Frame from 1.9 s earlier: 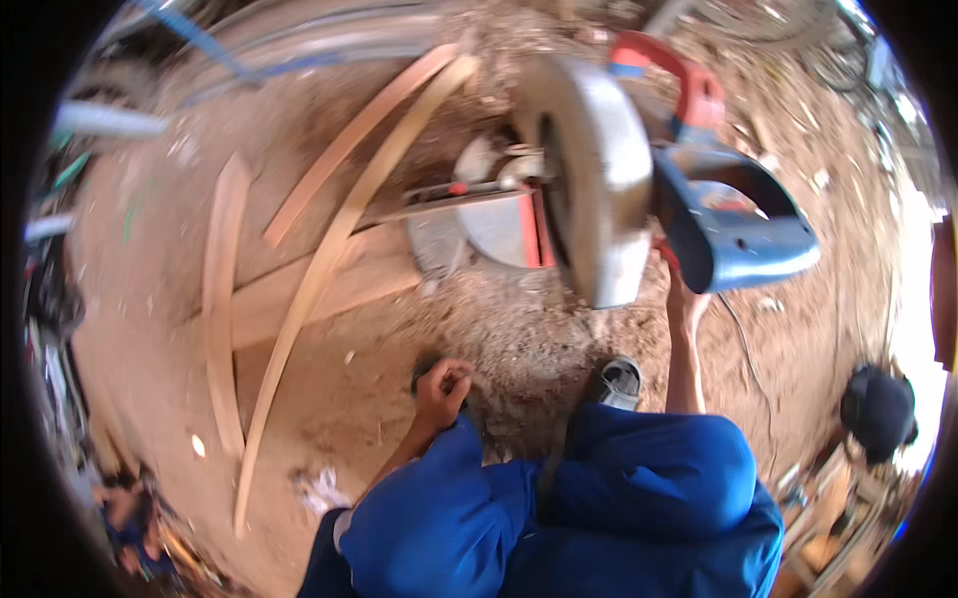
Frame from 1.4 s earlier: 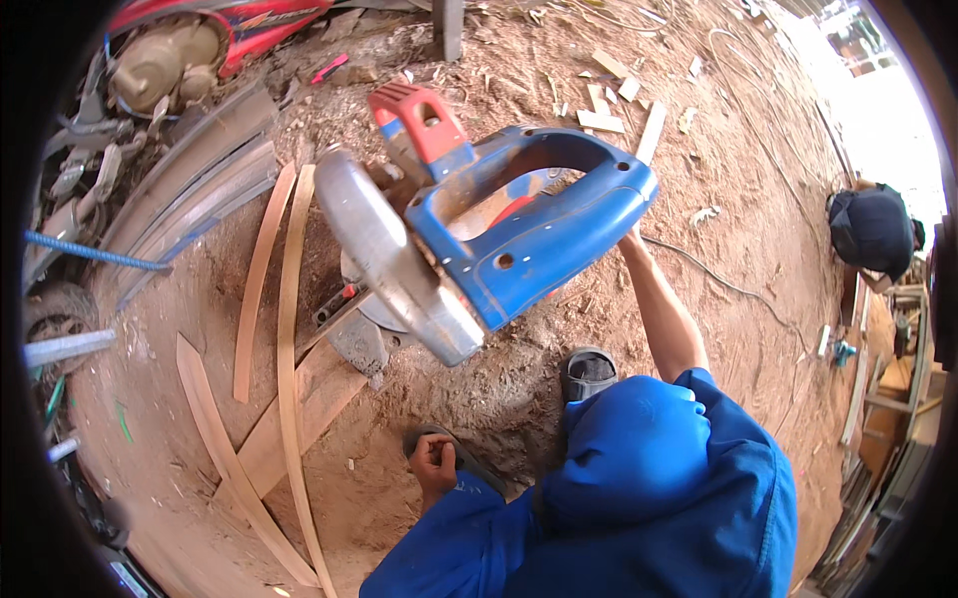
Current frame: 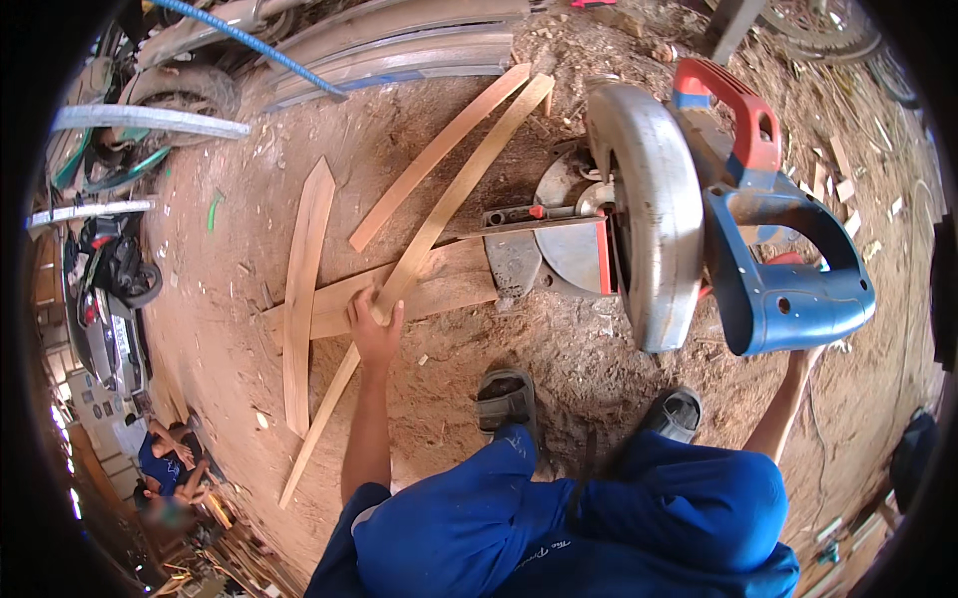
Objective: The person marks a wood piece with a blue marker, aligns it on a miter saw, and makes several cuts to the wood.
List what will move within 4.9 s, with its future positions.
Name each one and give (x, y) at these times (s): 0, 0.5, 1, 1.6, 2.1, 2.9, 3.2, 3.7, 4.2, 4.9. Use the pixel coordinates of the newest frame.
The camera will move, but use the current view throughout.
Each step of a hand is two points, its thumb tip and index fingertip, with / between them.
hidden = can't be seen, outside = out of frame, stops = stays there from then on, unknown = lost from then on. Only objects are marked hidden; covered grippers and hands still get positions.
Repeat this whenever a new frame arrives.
long narrow pale wood strip: (404, 272) (385, 261) (381, 229) (400, 276) (417, 288) (407, 284) (454, 380) (416, 419) (347, 355) (431, 367)
left hand: (395, 305)/(378, 292) (370, 304)/(357, 288) (350, 300)/(343, 296) (372, 339)/(356, 339) (372, 362)/(352, 361) (350, 375)/(329, 389) (414, 419)/(391, 426) (349, 442)/(323, 459) (488, 447)/(445, 445) (460, 409)/(436, 340)
right hand: (799, 314)/(806, 309) (775, 305)/(788, 293) (743, 307)/(749, 298) (583, 383)/(581, 364) (587, 371)/(588, 350) (675, 520)/(676, 485) (615, 306)/(505, 222) (724, 195)/(742, 145) (891, 370)/(902, 389) (769, 401)/(780, 416)

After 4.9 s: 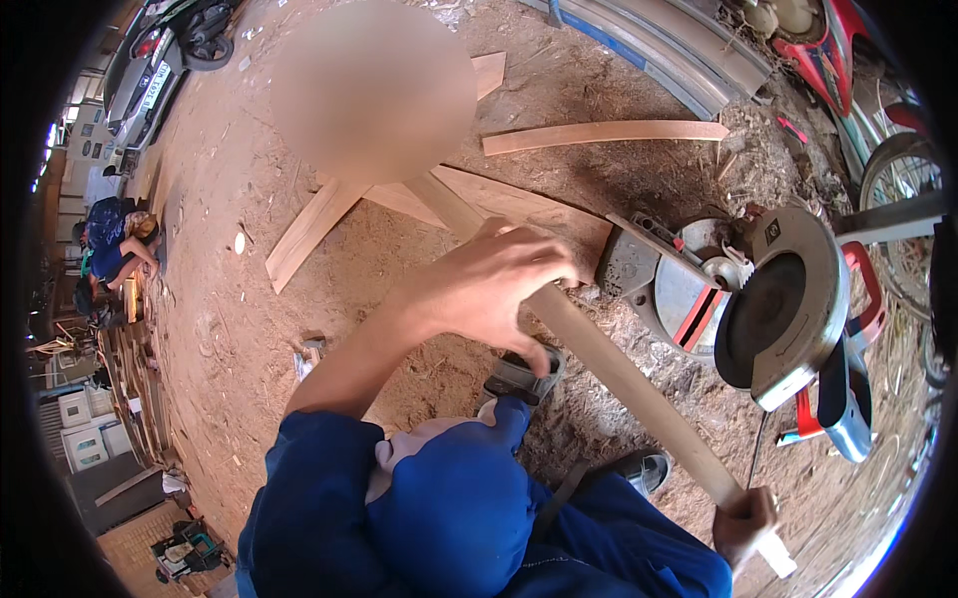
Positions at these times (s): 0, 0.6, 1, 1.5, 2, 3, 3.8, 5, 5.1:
long narrow pale wood strip: (557, 311) (530, 253) (510, 193) (535, 160) (544, 155) (619, 238) stops
wood plank with pointed end: (332, 202) (332, 202) (332, 202) (388, 137) (383, 144) (273, 145) (528, 190) (516, 232) (519, 232)
left hand: (548, 366)/(572, 289) (507, 244)/(512, 198) (386, 188)/(366, 164) (374, 215)/(354, 161) (350, 220)/(337, 171) (302, 169)/(343, 150) (417, 206)/(518, 132) (563, 364)/(579, 330) (559, 363)/(577, 335)
right hand: (741, 499)/(744, 513) (648, 407)/(664, 416) (634, 418)/(651, 424) (662, 405)/(677, 410) (682, 423)/(700, 416) (643, 430)/(682, 394) (582, 405)/(653, 331) (581, 406)/(647, 343) (583, 405)/(649, 342)

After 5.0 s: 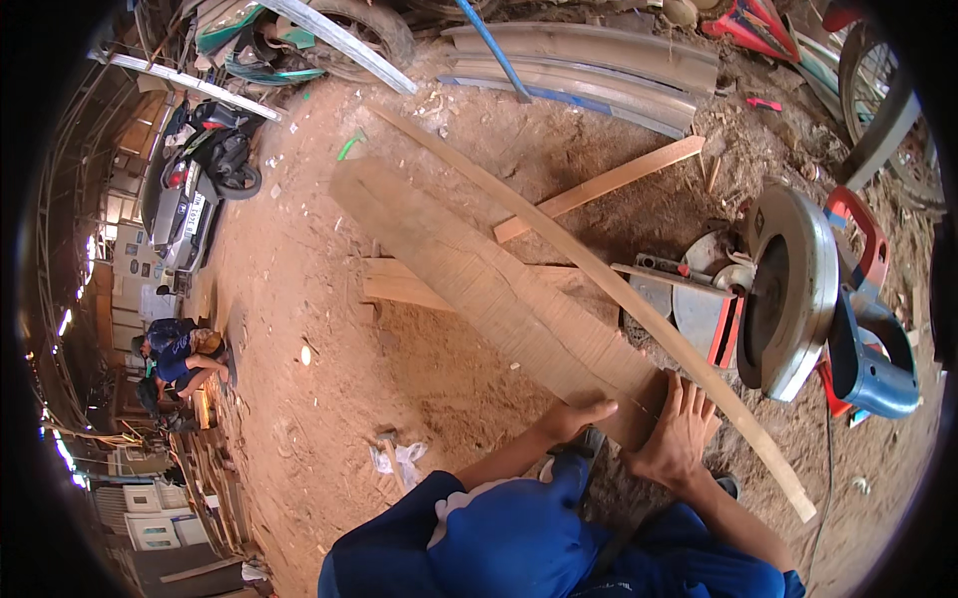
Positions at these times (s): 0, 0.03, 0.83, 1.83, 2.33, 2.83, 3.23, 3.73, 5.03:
wood plank with pointed end: (516, 306) (519, 306) (575, 344) (576, 335) (567, 348) (569, 353) (557, 349) (550, 344) (592, 341)
left hand: (606, 412)/(617, 377) (604, 411)/(616, 382) (611, 396)/(618, 384) (613, 391)/(622, 381) (560, 368)/(621, 352) (547, 378)/(616, 342) (547, 382)/(615, 338) (534, 386)/(598, 326) (516, 321)/(514, 293)
right hand: (629, 446)/(679, 371) (631, 444)/(681, 370) (655, 422)/(689, 363) (668, 423)/(695, 393) (677, 433)/(679, 421) (658, 464)/(671, 410) (662, 471)/(680, 402) (654, 467)/(668, 404) (698, 475)/(671, 441)

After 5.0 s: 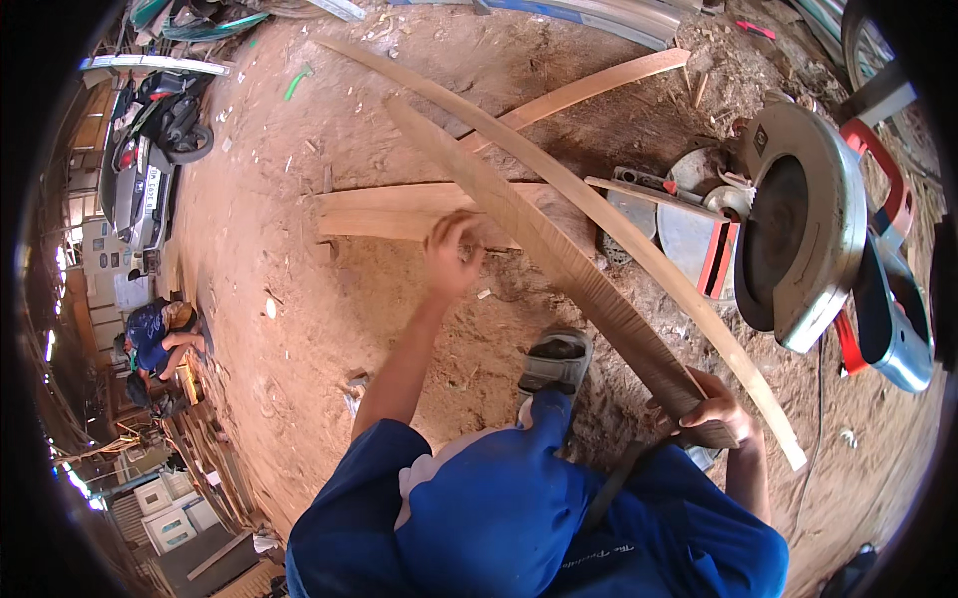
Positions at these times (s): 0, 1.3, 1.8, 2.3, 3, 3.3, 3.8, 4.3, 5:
wood plank with pointed end: (566, 266) (576, 271) (594, 268) (602, 284) (590, 284) (597, 294) (596, 292) (598, 292) (678, 347)
wide wood board with drawn line: (419, 211) (426, 224) (404, 235) (402, 250) (400, 264) (407, 263) (410, 277) (409, 278) (415, 269)
left hand: (480, 246)/(475, 216) (430, 203)/(413, 202) (402, 198)/(399, 205) (378, 228)/(378, 236) (376, 247)/(377, 257) (378, 250)/(380, 259) (391, 250)/(388, 254) (429, 189)/(423, 191) (424, 203)/(423, 202)
right hand: (690, 421)/(658, 379) (725, 428)/(685, 389) (769, 400)/(746, 381) (788, 379)/(749, 378) (766, 438)/(754, 429) (768, 453)/(768, 446) (766, 453)/(762, 449) (765, 456)/(761, 452) (765, 468)/(764, 467)

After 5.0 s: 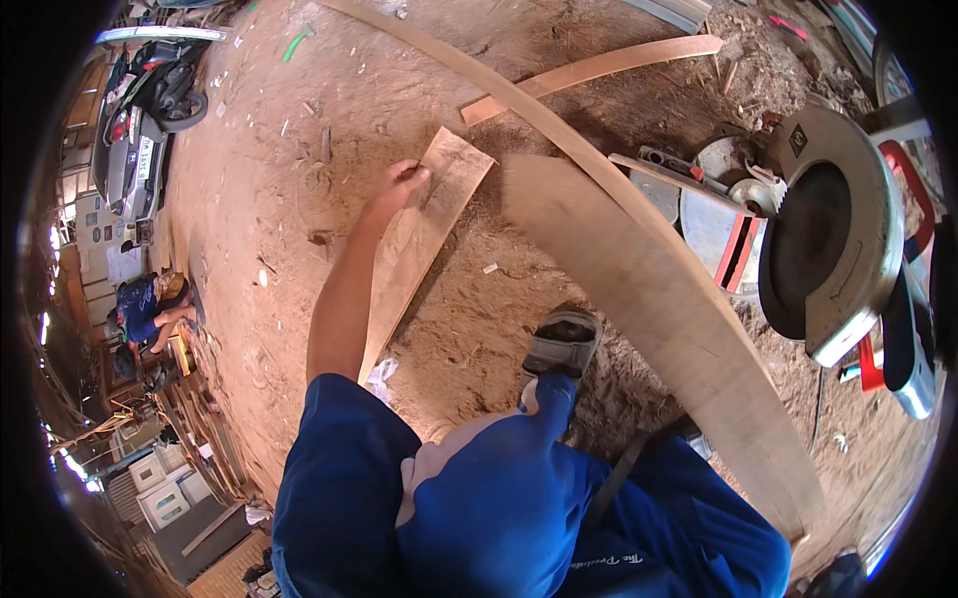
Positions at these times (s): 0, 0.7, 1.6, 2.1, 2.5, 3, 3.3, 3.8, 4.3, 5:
wood plank with pointed end: (681, 332) (747, 387) (758, 377) stops
wide wood board with drawn line: (415, 239) (380, 205) (513, 281) (526, 327) (528, 328) (521, 337) (519, 345) (527, 337) stops
left hand: (427, 170)/(426, 169) (369, 87)/(429, 130) (636, 244)/(628, 276) (637, 266)/(635, 293) (638, 274)/(610, 319) (618, 281)/(620, 293) (620, 288)/(603, 312) (620, 288)/(615, 318) (368, 272)/(357, 268) (414, 330)/(424, 340)
right hand: (759, 462)/(758, 460) (743, 473)/(742, 475) (624, 356)/(637, 335) (629, 329)/(656, 302) (627, 333)/(648, 304) (636, 343)/(652, 319) (636, 350)/(653, 327) (633, 344)/(656, 326) (657, 328)/(684, 295) (660, 345)/(676, 311)

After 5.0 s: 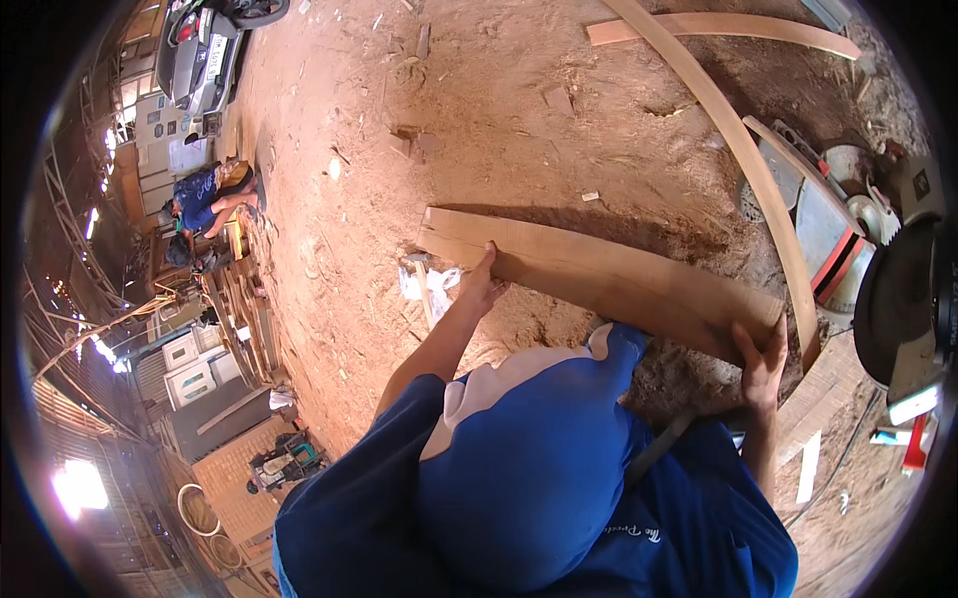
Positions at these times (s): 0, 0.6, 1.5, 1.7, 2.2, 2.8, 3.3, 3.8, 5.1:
wood plank with pointed end: (816, 396) (816, 396) (790, 413) (782, 367) (819, 508) stops
wide wood board with drawn line: (599, 277) (633, 283) (612, 281) (607, 291) (679, 237) (779, 211) (773, 205) (761, 193) (736, 176)
left hand: (488, 244)/(495, 256) (471, 218)/(494, 209) (442, 185)/(460, 170) (434, 171)/(455, 155) (526, 137)/(539, 132) (688, 142)/(681, 140) (690, 148)/(672, 154) (671, 138)/(653, 141) (685, 155)/(660, 153)
right hand: (738, 330)/(761, 300) (766, 350)/(781, 317) (748, 423)/(820, 412) (721, 425)/(793, 394) (806, 462)/(829, 470) (873, 370)/(873, 368) (869, 359)/(877, 368) (859, 346)/(874, 361) unknown

